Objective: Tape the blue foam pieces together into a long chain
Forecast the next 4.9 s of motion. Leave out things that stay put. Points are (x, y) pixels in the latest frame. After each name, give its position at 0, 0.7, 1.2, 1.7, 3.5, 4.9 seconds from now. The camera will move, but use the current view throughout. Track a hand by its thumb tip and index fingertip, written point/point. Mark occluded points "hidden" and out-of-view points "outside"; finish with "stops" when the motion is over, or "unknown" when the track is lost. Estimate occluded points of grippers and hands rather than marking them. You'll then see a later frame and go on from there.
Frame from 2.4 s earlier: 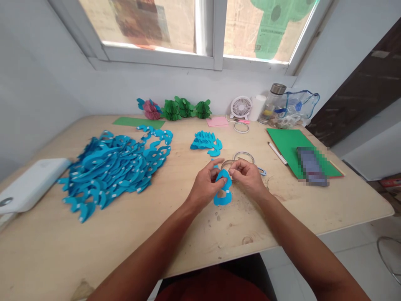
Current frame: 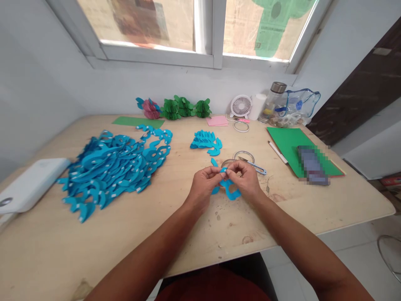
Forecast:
curved blue foam piece: (226, 182) (227, 181) (226, 183) (229, 181) (167, 167) (167, 167)
left hand: (228, 174)/(226, 174) (226, 173)/(224, 175) (226, 173)/(225, 176) (227, 174)/(225, 174) (150, 148)/(146, 142) (202, 159)/(204, 161)
right hand: (227, 172)/(229, 174) (231, 169)/(230, 172) (226, 173)/(227, 176) (226, 170)/(228, 174) (224, 172)/(225, 178) (269, 114)/(276, 112)

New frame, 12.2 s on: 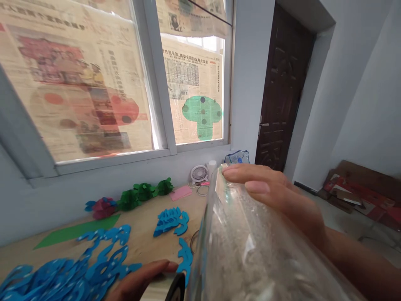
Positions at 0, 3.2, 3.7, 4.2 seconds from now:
clear water bottle: (251, 242) (213, 210) (200, 209) (210, 193)
right hand: (258, 218)/(236, 184) (202, 297)/(203, 224) (197, 276)/(199, 225) (210, 204)/(215, 191)

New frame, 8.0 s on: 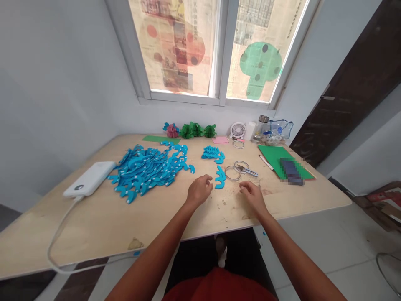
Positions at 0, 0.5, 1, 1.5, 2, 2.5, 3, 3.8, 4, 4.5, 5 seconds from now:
thin tape roll: (232, 172) (232, 172) (232, 172) (230, 162) (228, 164) (229, 164) (229, 163) (227, 162) (222, 160) (216, 161) (218, 164)
left hand: (209, 184)/(212, 181) (221, 180)/(218, 178) (224, 177)/(224, 173) (230, 169)/(232, 170) (231, 170)/(232, 168) (231, 170)/(233, 162) (231, 170)/(233, 163) (229, 169)/(231, 164) (225, 166)/(227, 160) (222, 164)/(226, 159) (220, 162)/(222, 157)
right hand: (242, 188)/(239, 186) (242, 182)/(239, 180) (239, 170)/(240, 169) (243, 156)/(240, 156) (235, 161)/(235, 155) (235, 160)/(234, 156) (236, 160)/(236, 158) (238, 160)/(237, 162) (237, 160)/(236, 163) (246, 159)/(246, 157) (244, 170)/(244, 169)

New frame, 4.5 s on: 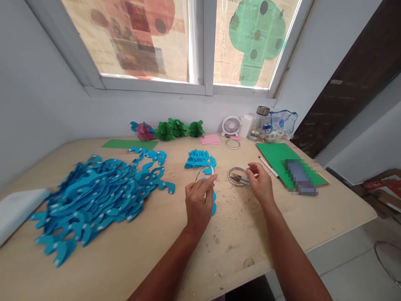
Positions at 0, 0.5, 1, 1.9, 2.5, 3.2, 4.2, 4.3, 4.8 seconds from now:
thin tape roll: (205, 177) (207, 181) (208, 182) (213, 188) (215, 190) stops
thread snips: (241, 179) (241, 179) (243, 174) (231, 179) stops
left hand: (212, 186)/(219, 177) (209, 183)/(212, 173) (209, 183)/(211, 173) (213, 185)/(215, 174) stops
right hand: (247, 171)/(246, 167) (243, 183)/(243, 181) (243, 178)/(240, 172) (232, 175)/(224, 183) (232, 176)/(224, 183) (232, 176)/(224, 182) (232, 177)/(225, 185) (232, 177)/(225, 185) (232, 176)/(228, 187)

